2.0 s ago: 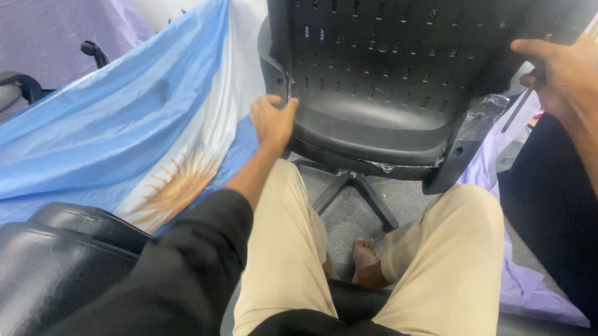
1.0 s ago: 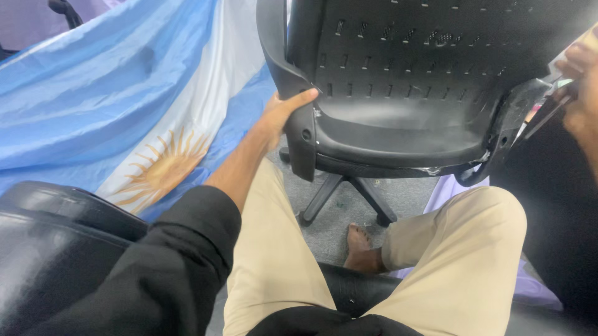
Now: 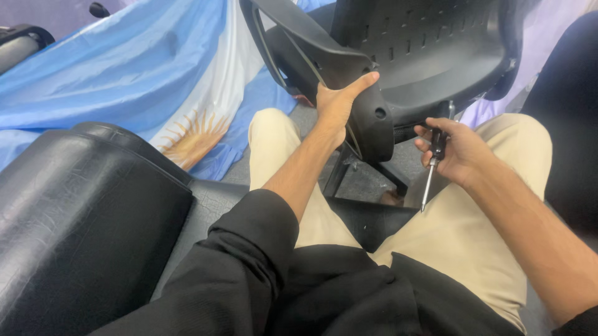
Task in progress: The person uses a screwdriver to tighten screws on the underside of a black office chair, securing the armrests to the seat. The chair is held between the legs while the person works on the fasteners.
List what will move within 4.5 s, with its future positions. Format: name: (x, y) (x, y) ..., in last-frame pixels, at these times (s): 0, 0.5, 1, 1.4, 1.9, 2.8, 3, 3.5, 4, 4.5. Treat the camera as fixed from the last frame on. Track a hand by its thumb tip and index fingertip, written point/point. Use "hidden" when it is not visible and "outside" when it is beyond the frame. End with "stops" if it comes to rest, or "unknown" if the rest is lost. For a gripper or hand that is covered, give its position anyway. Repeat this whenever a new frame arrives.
black office chair: (402, 56) (400, 72) (405, 69) (408, 67) (406, 58) (406, 59) (408, 61) (391, 64) (404, 55) (412, 62)
black-handled screwdriver: (434, 161) (431, 185) (589, 275) outside stops
long metal screw: hidden (363, 262) (363, 262) (363, 262) (367, 247) (372, 228) (405, 188) (552, 260) (549, 263) (542, 270)
short metal screw: hidden (391, 275) (391, 275) (391, 275) (391, 275) (391, 275) (391, 275) (391, 275) (391, 275) (395, 252)
left hand: (373, 77)/(343, 72) (371, 96)/(341, 79) (382, 66)/(356, 52) (378, 68)/(343, 52) (379, 72)/(339, 56) (377, 73)/(338, 61) (379, 72)/(341, 59) (365, 86)/(333, 71) (374, 76)/(340, 62) (382, 87)/(354, 70)
right hand: (431, 121)/(429, 126) (433, 141)/(428, 140) (554, 224)/(562, 221) (530, 257)/(550, 255) (381, 260)/(351, 236) (371, 227)/(365, 224) (410, 177)/(406, 172) (560, 259)/(554, 253) (551, 269)/(547, 253) (385, 227)/(386, 211)

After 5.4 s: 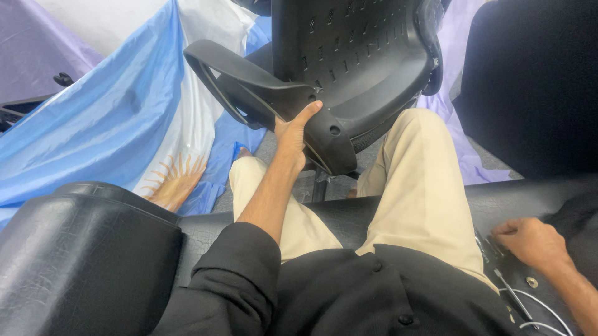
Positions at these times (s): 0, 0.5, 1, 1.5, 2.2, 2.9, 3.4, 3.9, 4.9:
long metal screw: (495, 247) (495, 247) (495, 247) (491, 247) (414, 189) (304, 107) (300, 106) (304, 105) (307, 109)
left hand: (318, 106)/(291, 99) (318, 112)/(296, 103) (310, 122)/(290, 110) (307, 125)/(296, 111) (305, 125)/(292, 109) (304, 121)/(290, 104) (302, 121)/(292, 106) (291, 106)/(287, 100) (261, 85)/(282, 91)
right hand: (497, 236)/(500, 234) (460, 162)/(457, 156) (499, 227)/(503, 224) (494, 249)/(496, 245) (495, 217)/(509, 216) (314, 114)/(313, 104) (308, 110)/(306, 103) (307, 113)/(305, 97) (302, 123)/(310, 94)

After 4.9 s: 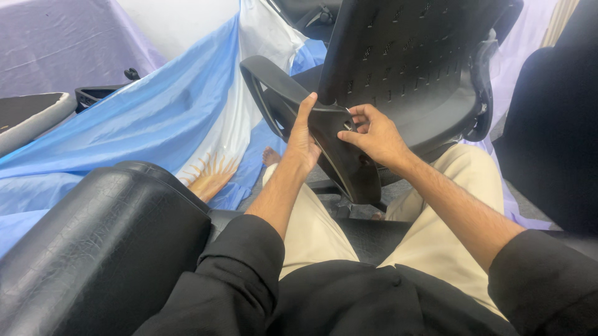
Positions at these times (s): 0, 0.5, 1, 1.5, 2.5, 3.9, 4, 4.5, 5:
black office chair: (385, 98) (386, 98) (399, 100) (401, 98) (403, 93) (388, 101) (388, 103) stops
left hand: (310, 97)/(326, 106) (305, 96)/(330, 107) (345, 105)/(354, 115) (362, 112)/(358, 119) (375, 108)/(362, 103) (350, 116)/(324, 100) (351, 118)/(325, 100) (349, 119)/(331, 104) (347, 120)/(323, 114)
right hand: (341, 137)/(352, 112) (321, 165)/(355, 109) (348, 157)/(385, 114) (362, 158)/(397, 115) (358, 161)/(395, 110) (372, 144)/(365, 128) (370, 146)/(361, 133) (365, 148)/(357, 139) (364, 149)/(359, 142)

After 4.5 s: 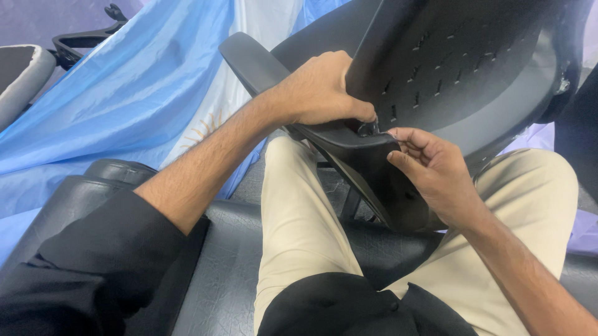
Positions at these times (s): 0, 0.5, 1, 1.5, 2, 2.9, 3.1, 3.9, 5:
black office chair: (425, 93) (428, 95) (424, 96) (424, 96) (433, 96) (423, 94) (403, 85) (420, 76) (419, 77)
long metal screw: hidden hidden hidden hidden (387, 149) (394, 143) (388, 137) (404, 133) (401, 133)
left hand: (371, 115)/(346, 86) (367, 117)/(333, 102) (369, 117)/(343, 121) (351, 154)/(342, 112) (375, 155)/(357, 102) (385, 143)/(356, 90) (381, 136)/(348, 77) (399, 135)/(361, 75) (391, 137)/(358, 72)
right hand: (391, 156)/(380, 139) (390, 155)/(384, 143) (385, 160)/(378, 146) (383, 155)/(385, 139) (395, 152)/(392, 137) (433, 178)/(436, 156) (547, 233)/(548, 232) (538, 312)/(568, 316) outside

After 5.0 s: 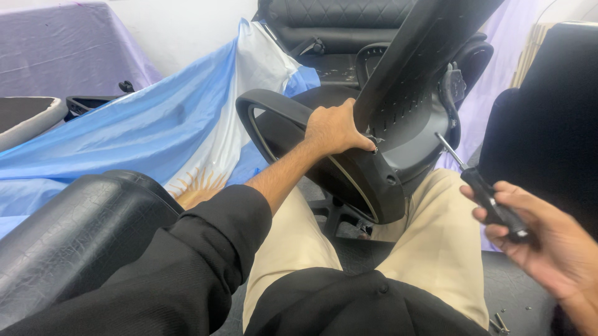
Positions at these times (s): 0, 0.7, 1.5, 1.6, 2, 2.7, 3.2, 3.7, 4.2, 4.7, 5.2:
black-handled screwdriver: (477, 183) (404, 177) (406, 169) (407, 170) (406, 174) (403, 175) (404, 172) (405, 173) stops
long metal screw: (377, 150) (360, 150) stops
left hand: (371, 151)/(349, 115) (353, 149)/(340, 108) stops
right hand: (506, 197)/(494, 187) (408, 194)/(416, 174) (412, 181)/(422, 175) (414, 176)/(420, 178) (411, 188)/(427, 174) (403, 186)/(419, 168) (407, 178)/(417, 179) (410, 187)/(422, 178) (404, 183)/(420, 185) (405, 181)/(421, 187) (404, 188)/(419, 177)

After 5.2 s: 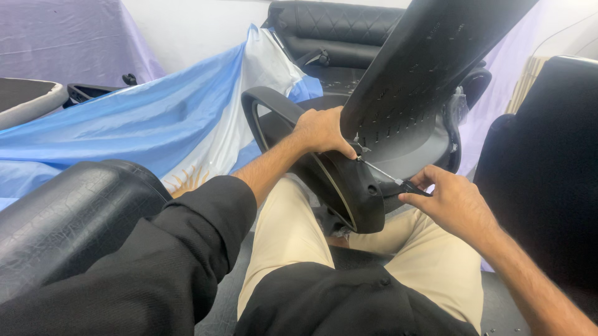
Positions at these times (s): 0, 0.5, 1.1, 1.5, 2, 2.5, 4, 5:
right hand: (403, 198)/(418, 189) (402, 199)/(420, 188) (403, 193)/(416, 200) (406, 188)/(416, 201) (403, 193)/(417, 188) (402, 200)/(415, 189) (398, 191)/(408, 212) (404, 200)/(420, 189)

